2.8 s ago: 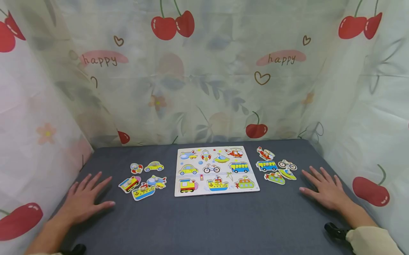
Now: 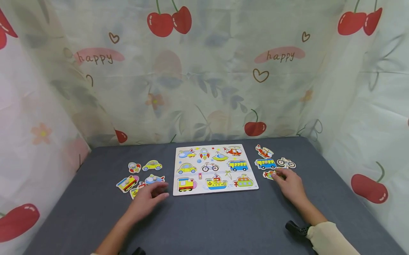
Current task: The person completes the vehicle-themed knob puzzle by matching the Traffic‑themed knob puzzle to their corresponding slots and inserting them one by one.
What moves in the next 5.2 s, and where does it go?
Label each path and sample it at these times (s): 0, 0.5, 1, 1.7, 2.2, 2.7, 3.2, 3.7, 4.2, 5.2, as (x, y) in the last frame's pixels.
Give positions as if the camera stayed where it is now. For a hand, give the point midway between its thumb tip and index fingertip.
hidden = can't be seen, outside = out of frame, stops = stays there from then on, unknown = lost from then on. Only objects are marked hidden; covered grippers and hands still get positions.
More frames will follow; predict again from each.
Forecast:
green submarine puzzle piece: (272, 175) (272, 175) (272, 175) (269, 177) (262, 176) (253, 179) (248, 181) (244, 182) stops
left hand: (171, 187) (178, 187) stops
right hand: (271, 171) (271, 172) (271, 172) (268, 173) (260, 172) (253, 173) (248, 175) (244, 176) stops

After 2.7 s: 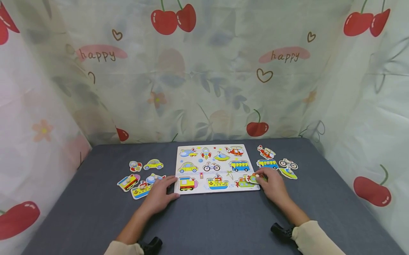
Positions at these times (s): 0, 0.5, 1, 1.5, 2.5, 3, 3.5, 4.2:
green submarine puzzle piece: (255, 179) (250, 181) (246, 182) stops
right hand: (254, 174) (249, 176) (245, 177) (244, 177) (243, 177) (242, 178) (242, 178) (245, 175)

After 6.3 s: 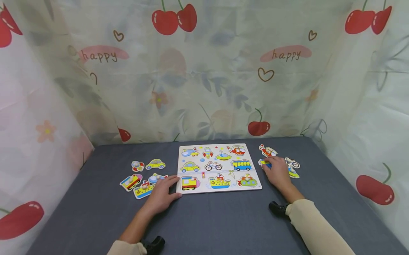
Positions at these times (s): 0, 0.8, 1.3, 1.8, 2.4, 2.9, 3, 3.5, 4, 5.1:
blue and yellow bus puzzle piece: (268, 164) (269, 164) (267, 164) (263, 163) (262, 162) (259, 162) (257, 163) (251, 164) (246, 164) (242, 165)
right hand: (262, 161) (267, 160) (266, 160) (262, 160) (260, 159) (256, 159) (255, 159) (248, 160) (244, 160) (239, 161)

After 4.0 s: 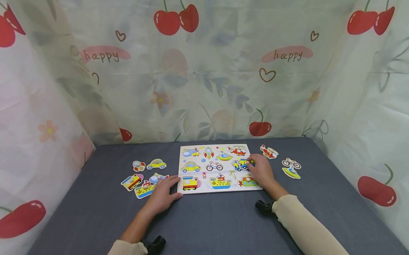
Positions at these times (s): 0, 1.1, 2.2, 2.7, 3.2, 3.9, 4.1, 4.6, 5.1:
right hand: (245, 160) (240, 161) (239, 163) (240, 160) (244, 156) (255, 151) (258, 151) stops

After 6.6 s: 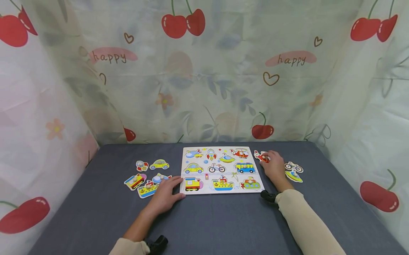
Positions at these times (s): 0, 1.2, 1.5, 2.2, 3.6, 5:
red helicopter puzzle piece: (263, 157) (260, 156) (254, 154) (243, 153) stops
right hand: (260, 157) (259, 154) (254, 152) (244, 150) (238, 151) (245, 156)

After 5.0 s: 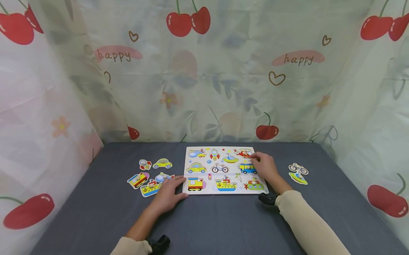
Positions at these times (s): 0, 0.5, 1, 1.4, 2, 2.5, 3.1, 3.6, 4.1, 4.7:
yellow flying saucer puzzle piece: (298, 177) (298, 177) (298, 177) (298, 177) (298, 177) (296, 176) (297, 177) (295, 178) (289, 178) (280, 177)
right hand: (249, 157) (256, 159) (268, 161) (277, 163) (289, 167) (293, 173) (296, 175) (294, 175) (288, 174) (279, 172)

